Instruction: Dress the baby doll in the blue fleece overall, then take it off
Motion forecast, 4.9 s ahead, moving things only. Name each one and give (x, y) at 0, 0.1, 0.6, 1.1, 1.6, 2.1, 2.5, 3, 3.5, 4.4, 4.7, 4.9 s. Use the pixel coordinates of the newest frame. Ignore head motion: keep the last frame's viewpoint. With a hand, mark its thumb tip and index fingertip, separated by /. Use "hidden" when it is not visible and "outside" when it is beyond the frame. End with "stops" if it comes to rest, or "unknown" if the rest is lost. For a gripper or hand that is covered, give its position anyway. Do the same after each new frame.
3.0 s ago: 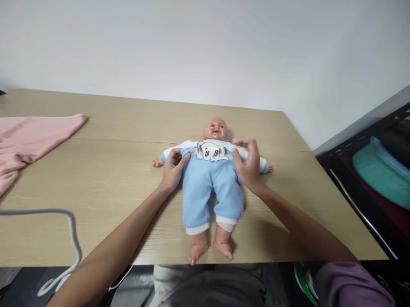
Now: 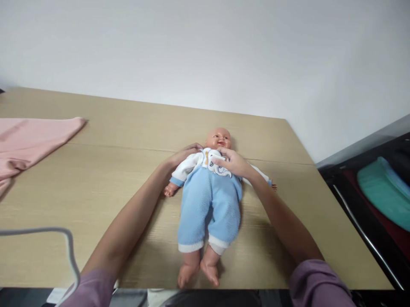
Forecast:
left hand: (204, 148)/(202, 149) (201, 153)/(199, 153) (202, 155)/(202, 157) (232, 160)/(233, 156) (245, 172)/(245, 169) (245, 169)/(239, 166) (237, 164)/(234, 164) (228, 154)/(230, 152) (222, 157)/(227, 152) (244, 184)/(238, 181) (246, 179)/(246, 175) (248, 178)/(250, 172)
right hand: (210, 161)/(211, 159) (215, 162)/(219, 162) (221, 161)/(227, 163) (263, 192)/(262, 175) (252, 167)/(262, 157) (244, 178)/(241, 179) (249, 168)/(247, 173) unknown

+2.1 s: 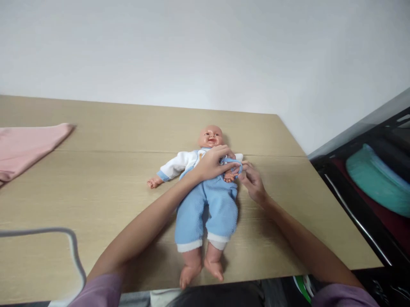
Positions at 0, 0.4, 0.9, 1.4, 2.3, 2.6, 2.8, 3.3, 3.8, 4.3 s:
left hand: (239, 164)/(233, 162) (231, 160)/(228, 161) (222, 151)/(223, 149) (216, 154)/(221, 149) (239, 179)/(233, 177) (240, 174)/(240, 170) (242, 172)/(244, 166) (238, 171)/(241, 167) (237, 174)/(241, 162) (236, 164)/(236, 156)
right hand: (238, 173)/(236, 175) (243, 163)/(242, 168) unknown

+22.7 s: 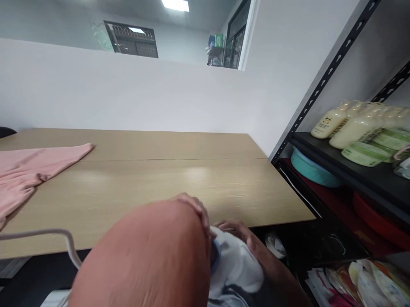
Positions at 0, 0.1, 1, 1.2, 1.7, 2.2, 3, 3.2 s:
baby doll in white clothes: (195, 273) (195, 259) (194, 195) (195, 190) (195, 180) stops
right hand: (248, 244)/(222, 232) (237, 258)/(219, 214) (206, 172)/(208, 173) (209, 169)/(212, 166) (213, 173)/(217, 163) (213, 176)/(217, 165) stops

